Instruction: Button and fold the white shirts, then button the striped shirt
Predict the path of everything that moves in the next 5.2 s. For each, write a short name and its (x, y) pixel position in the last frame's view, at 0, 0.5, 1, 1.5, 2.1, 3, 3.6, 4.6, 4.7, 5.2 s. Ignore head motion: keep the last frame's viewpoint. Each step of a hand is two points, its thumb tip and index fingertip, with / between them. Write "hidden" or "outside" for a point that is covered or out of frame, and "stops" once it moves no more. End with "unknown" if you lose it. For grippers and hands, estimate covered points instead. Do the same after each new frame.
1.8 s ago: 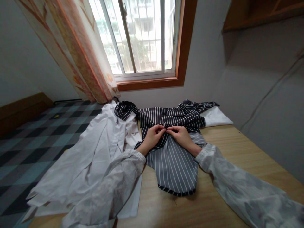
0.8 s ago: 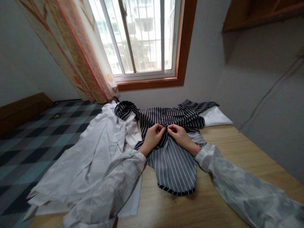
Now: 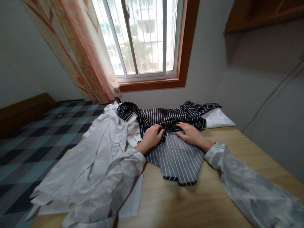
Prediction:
left hand: (164, 131)/(164, 131) (162, 129)/(159, 122) (159, 135)/(155, 133) (163, 139)/(162, 137) (160, 138)/(160, 137) (164, 141)/(163, 140) (164, 140)/(166, 137) (165, 136)/(164, 135) stops
right hand: (176, 133)/(174, 126) (171, 125)/(171, 119) (178, 129)/(180, 123) (176, 134)/(175, 132) (172, 135)/(171, 134) (166, 139)/(164, 137) (167, 137)/(165, 136) stops

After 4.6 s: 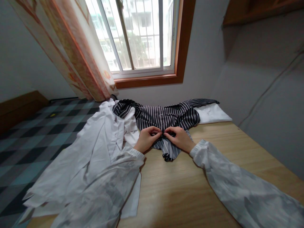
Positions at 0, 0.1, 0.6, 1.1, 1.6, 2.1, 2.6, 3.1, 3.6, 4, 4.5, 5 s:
left hand: (163, 133)/(162, 132) (163, 133)/(161, 132) (163, 133)/(162, 133) (164, 135)/(162, 132) (163, 136)/(163, 134) (164, 134)/(163, 135) (164, 134)/(163, 135) (163, 133)/(161, 133) (152, 132)/(148, 133) (147, 123)/(148, 121) (157, 135)/(159, 136) (162, 139)/(164, 139)
right hand: (165, 134)/(164, 134) (165, 134)/(164, 134) (164, 134)/(164, 135) (165, 134)/(165, 135) (165, 135)/(164, 136) (164, 136)/(164, 138) (165, 134)/(165, 138) (165, 133)/(165, 138) (179, 133)/(185, 133) (185, 122)/(185, 124) (172, 132)/(171, 133) (166, 135)/(168, 134)

